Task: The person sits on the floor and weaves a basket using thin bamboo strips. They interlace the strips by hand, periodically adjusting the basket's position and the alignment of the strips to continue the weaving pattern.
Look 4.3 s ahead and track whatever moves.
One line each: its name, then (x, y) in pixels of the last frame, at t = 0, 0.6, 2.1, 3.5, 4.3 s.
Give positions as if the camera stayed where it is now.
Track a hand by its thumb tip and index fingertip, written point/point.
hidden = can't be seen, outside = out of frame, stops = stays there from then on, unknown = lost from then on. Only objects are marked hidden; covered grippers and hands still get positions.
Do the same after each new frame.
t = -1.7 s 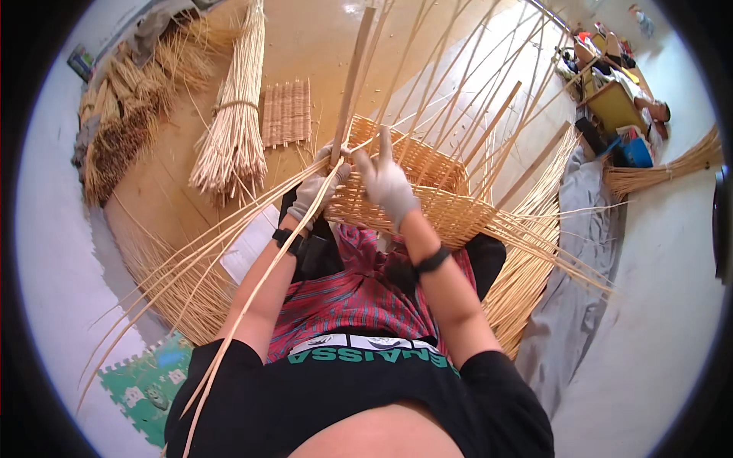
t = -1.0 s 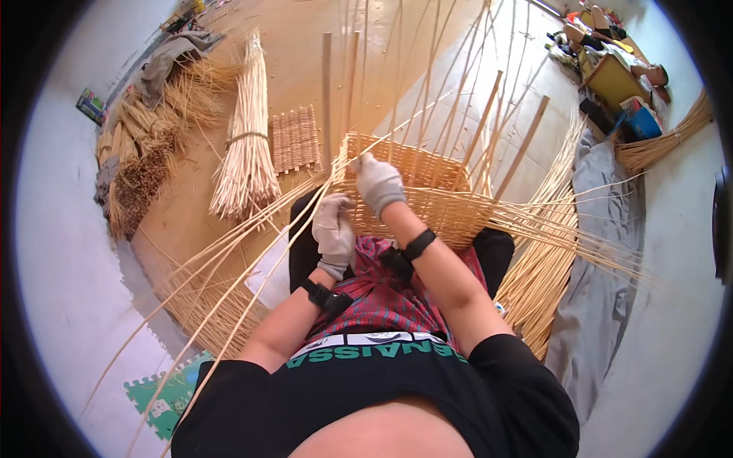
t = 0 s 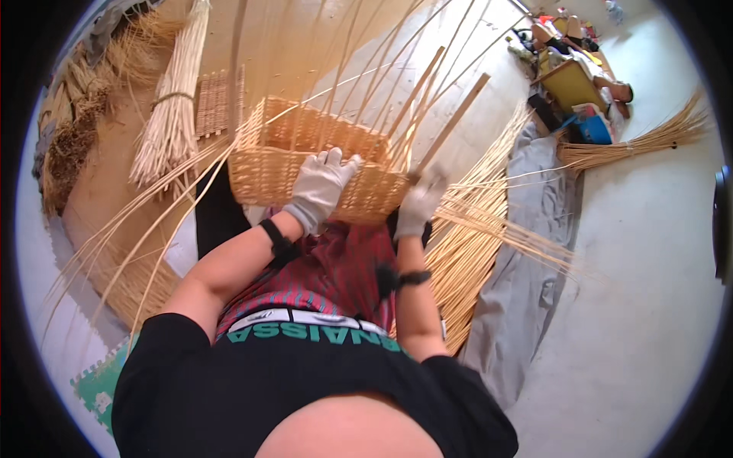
left hand: (336, 175)/(359, 154) (318, 197)/(330, 183) (255, 174)/(248, 155) (332, 146)/(323, 143) (370, 150)/(366, 143)
right hand: (422, 172)/(431, 163) (422, 159)/(433, 151) (329, 152)/(324, 151) (359, 116)/(368, 92) (417, 153)/(431, 140)

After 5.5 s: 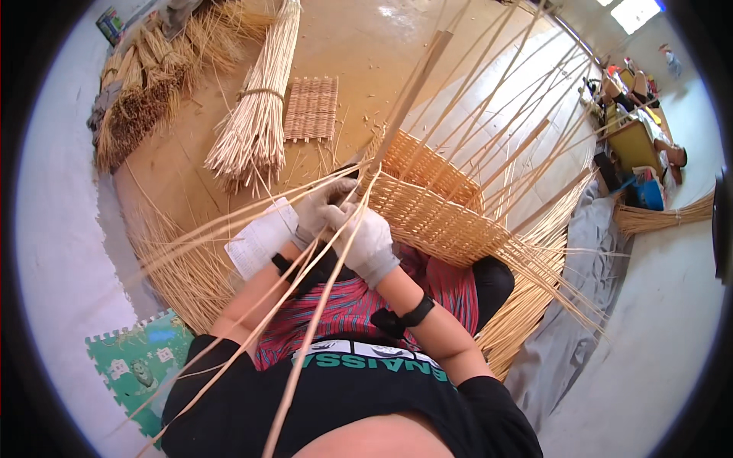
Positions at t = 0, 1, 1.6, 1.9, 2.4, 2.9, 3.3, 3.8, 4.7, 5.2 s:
left hand: (352, 200)/(353, 189) (385, 173)/(381, 167) (381, 173)/(377, 161) (387, 169)/(380, 150) (464, 194)/(471, 191) (470, 193)/(473, 192) (418, 252)/(429, 250) (426, 170)/(418, 179) (421, 171)/(409, 172) (437, 169)/(434, 161)
right hand: (323, 228)/(332, 220) (434, 133)/(458, 103) (420, 222)/(425, 213) (404, 155)/(413, 151) (483, 217)/(480, 213) (470, 231)/(467, 221) (474, 217)/(471, 212) (461, 139)/(488, 114) (463, 189)/(468, 179) (460, 199)/(453, 195)

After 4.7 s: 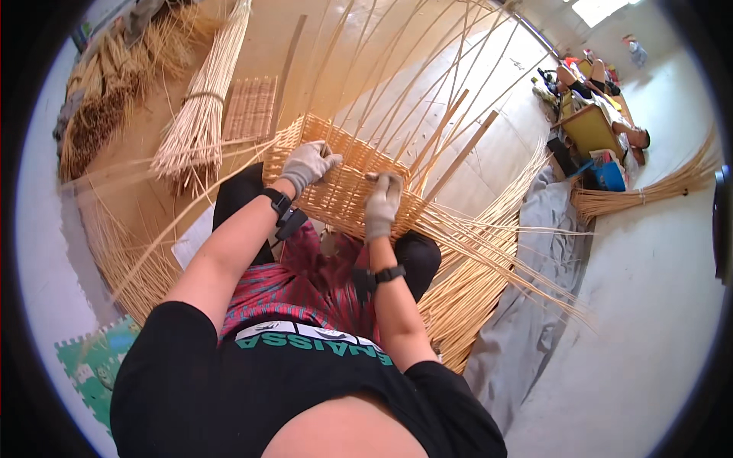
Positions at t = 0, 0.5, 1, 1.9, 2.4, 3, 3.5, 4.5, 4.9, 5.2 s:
woven bamboo basket: (344, 177) (343, 177) (343, 176) (338, 176) (342, 174) (342, 171) (344, 178) (335, 171) (337, 170) (329, 169)
left hand: (337, 157)/(327, 159) (353, 153)/(352, 146) (377, 169)/(367, 164) (402, 202)/(401, 191) (401, 201)/(428, 187) (437, 146)/(438, 144) (289, 162)/(281, 157) (299, 185)/(314, 146) (279, 182)/(275, 156) (306, 188)/(309, 154)
right hand: (380, 170)/(386, 160) (375, 180)/(370, 177) (410, 134)/(429, 113) (468, 196)/(472, 188) (471, 210)/(473, 199) (421, 189)/(432, 192) (439, 182)/(458, 183) (360, 139)/(363, 138) (280, 209)/(265, 202) (355, 128)/(358, 126)

